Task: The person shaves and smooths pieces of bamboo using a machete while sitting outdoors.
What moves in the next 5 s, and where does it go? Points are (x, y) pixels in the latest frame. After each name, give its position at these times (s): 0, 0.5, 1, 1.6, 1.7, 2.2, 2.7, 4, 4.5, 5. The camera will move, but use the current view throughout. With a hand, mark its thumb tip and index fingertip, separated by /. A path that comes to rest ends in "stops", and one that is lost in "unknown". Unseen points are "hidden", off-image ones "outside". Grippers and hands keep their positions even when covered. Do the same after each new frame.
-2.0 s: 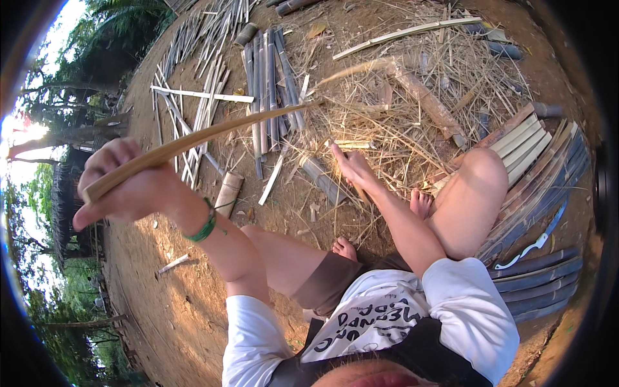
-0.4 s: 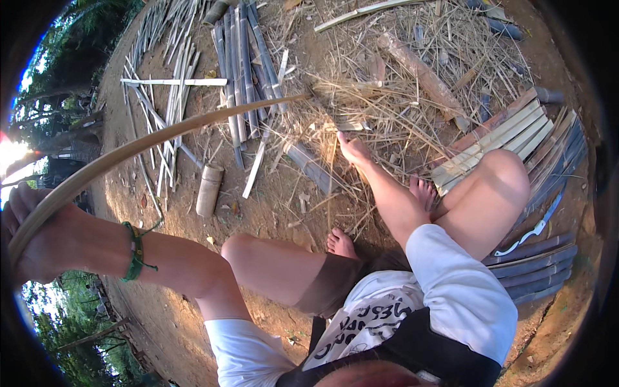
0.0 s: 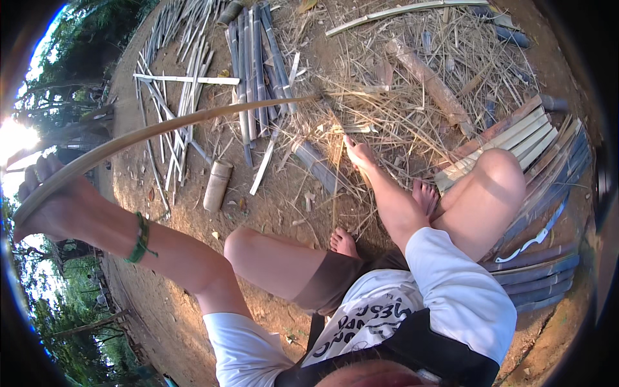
long brown bamboo slat: (160, 128) (187, 164) (184, 164) (184, 164) (186, 160) (187, 163) (187, 160) (184, 169) (163, 176) (164, 213)
machete with wooden handle: (340, 130) (333, 122) (319, 118) (306, 126) (325, 119) (311, 133) (319, 129) (292, 145) (310, 139) (193, 168)
left hand: (22, 231)/(34, 193) (65, 260)/(73, 256) (72, 247)/(78, 249) (68, 248)/(76, 253) (66, 243)/(74, 248) (66, 249)/(74, 253) (65, 248)/(72, 249) (74, 296)/(78, 260) (71, 283)/(75, 244) (85, 347)/(79, 304)
right hand: (345, 137)/(352, 159) (342, 131)/(340, 149) (328, 123)/(329, 141) (323, 136)/(330, 154) (335, 129)/(336, 146) (325, 143)/(328, 162) (330, 141)/(331, 161) (312, 161)/(313, 183) (314, 169)/(317, 171) (258, 214)/(258, 195)

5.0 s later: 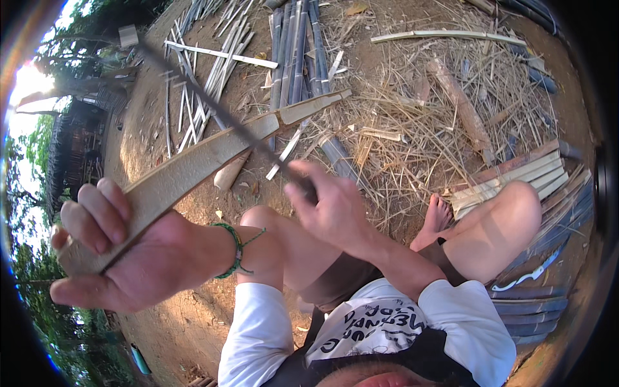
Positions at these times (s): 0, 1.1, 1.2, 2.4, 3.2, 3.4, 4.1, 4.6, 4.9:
long brown bamboo slat: (211, 155) (247, 164) (234, 160) (236, 160) (239, 142) (215, 142) (214, 123) (213, 130) (217, 123)
machete with wooden handle: (237, 126) (262, 125) (254, 137) (322, 159) (335, 147) (334, 163) (345, 122) (328, 119) (347, 114)
left hand: (59, 304)/(64, 244) (90, 365)/(129, 319) (80, 353)/(126, 307) (58, 304)/(113, 278) (90, 335)/(81, 247) (78, 282)/(78, 222) (47, 214)/(76, 202) (52, 262)/(65, 209) (47, 257)/(68, 214)
right hand: (296, 189)/(300, 169) (323, 197)/(334, 196) (316, 204)/(328, 202) (334, 175)/(338, 174) (344, 173)/(352, 177) (346, 189)/(354, 194) (360, 139)/(348, 160) (335, 133)/(333, 152) (351, 122)/(349, 141)

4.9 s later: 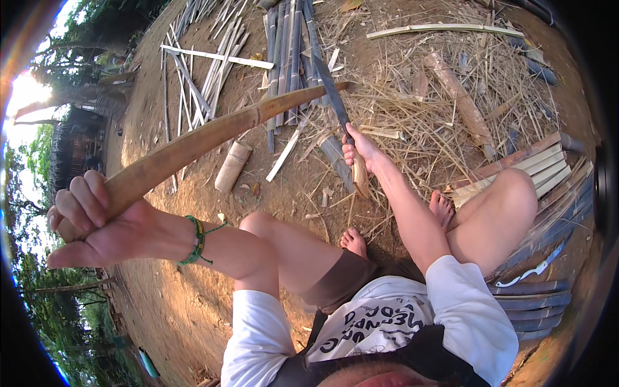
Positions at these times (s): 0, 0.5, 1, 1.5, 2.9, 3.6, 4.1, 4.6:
long brown bamboo slat: (208, 136) (203, 138) (216, 130) (221, 128) (218, 100) (213, 84) (216, 71) (217, 73)
machete with wooden handle: (341, 116) (323, 113) (311, 115) (336, 119) (320, 112) (296, 115) (319, 110) (298, 115)
left hand: (56, 273)/(73, 232) (52, 277)/(73, 231) (47, 297)/(45, 222) (41, 306)/(26, 221) unknown
right hand: (346, 124)/(344, 143) (331, 128)/(331, 151) (331, 134)/(333, 158) (338, 133)/(337, 158) (322, 135)/(319, 164) (313, 137)/(312, 169) (321, 131)/(315, 162) (314, 138)/(310, 170)

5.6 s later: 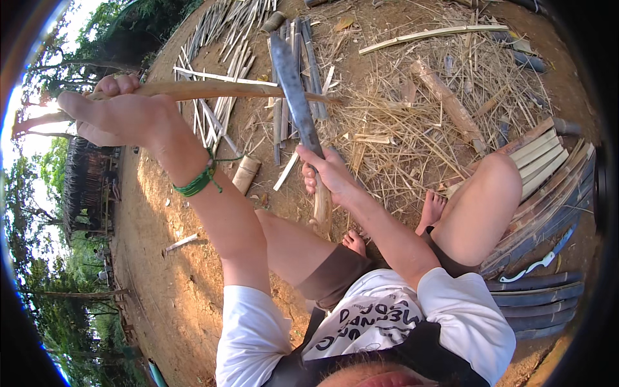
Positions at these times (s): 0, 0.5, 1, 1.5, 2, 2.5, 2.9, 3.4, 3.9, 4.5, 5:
long brown bamboo slat: (218, 89) (201, 97) (292, 29) (276, 76) (186, 124) (238, 107) (238, 111) (235, 114) (232, 117) (211, 115) (226, 115)
machete with wooden handle: (305, 126) (287, 65) outside (344, 25) (357, 121) (317, 136) (320, 144) (297, 133) (321, 146) (362, 163) (315, 163)
left hand: (71, 99)/(92, 95) (70, 113)/(88, 93) (217, 121)/(244, 107) (203, 164)/(206, 145) (115, 132)/(148, 117) (171, 84)/(202, 88) (170, 91)/(199, 95) (167, 95)/(199, 100) (162, 96)/(193, 99) (141, 122)/(169, 100) (150, 120)/(181, 106)
right hand: (299, 147)/(306, 158) (284, 106)/(291, 86) (288, 14)/(310, 1) (327, 24)/(333, 31) (346, 135)/(349, 135) (327, 164)/(330, 168) (328, 167)/(328, 168) (322, 165)/(322, 171) (342, 175)/(345, 180) (364, 182)/(368, 192) (318, 184)/(326, 186)

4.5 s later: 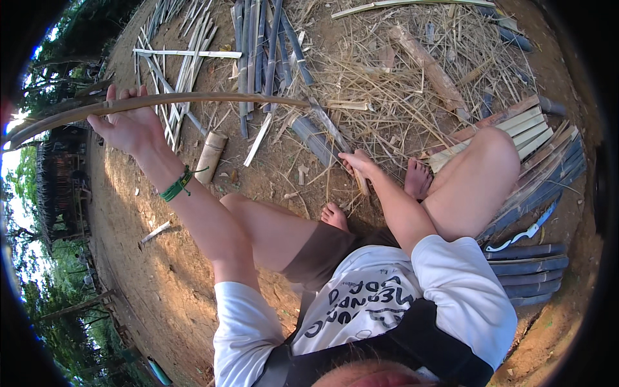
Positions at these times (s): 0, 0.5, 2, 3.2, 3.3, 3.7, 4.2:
long brown bamboo slat: (164, 98) (181, 94) (165, 82) (201, 113) (206, 122) (204, 117) (193, 117)
machete with wooden handle: (335, 134) (285, 137) (335, 137) (332, 143) (316, 141) (320, 131) (335, 144)
left hand: (87, 120)/(116, 88) (93, 116)/(129, 93) (96, 81)/(115, 71) (99, 141)/(134, 118) (102, 150)/(135, 123) (100, 139)/(128, 119) (102, 143)/(129, 125)
right hand: (338, 153)/(343, 163) (289, 159)/(299, 161) (338, 158)/(346, 165) (328, 159)/(333, 167) (319, 162)/(326, 169) (324, 154)/(329, 157) (336, 160)/(341, 161)

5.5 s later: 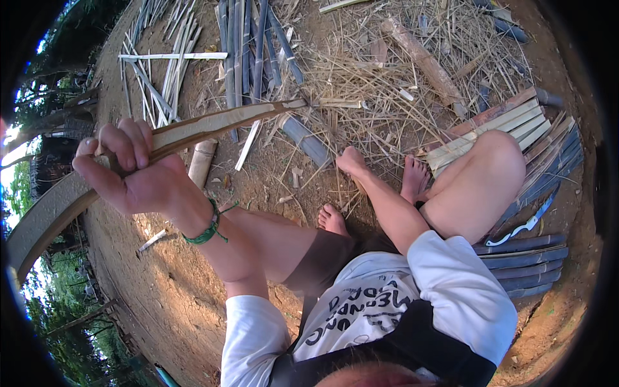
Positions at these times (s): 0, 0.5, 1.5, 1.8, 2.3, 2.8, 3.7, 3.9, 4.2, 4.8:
long brown bamboo slat: (172, 136) (173, 128) (166, 137) (165, 126) (163, 125) (153, 126) (161, 143) (157, 141) (154, 141) (153, 129)
machete with wooden handle: (329, 141) (329, 139) (319, 136) (312, 133) (316, 138) (333, 137) (295, 140) (292, 141) (290, 144) (263, 128)
left hand: (75, 173)/(96, 144) (65, 166)/(97, 152) (65, 169)/(97, 153) (61, 156)/(94, 144) (67, 145)/(94, 141) (66, 152)/(90, 141) (96, 192)/(104, 168) (90, 193)/(102, 163) (86, 189)/(101, 159) (78, 179)/(96, 144)
right hand: (338, 161)/(342, 162) (328, 161)/(333, 164) (321, 158)/(329, 162) (320, 158)/(327, 159) (327, 162)/(333, 163) (344, 161)/(349, 166) (306, 157)/(322, 161) (303, 155)/(316, 158) (307, 159)/(317, 164) (302, 157)/(312, 161)

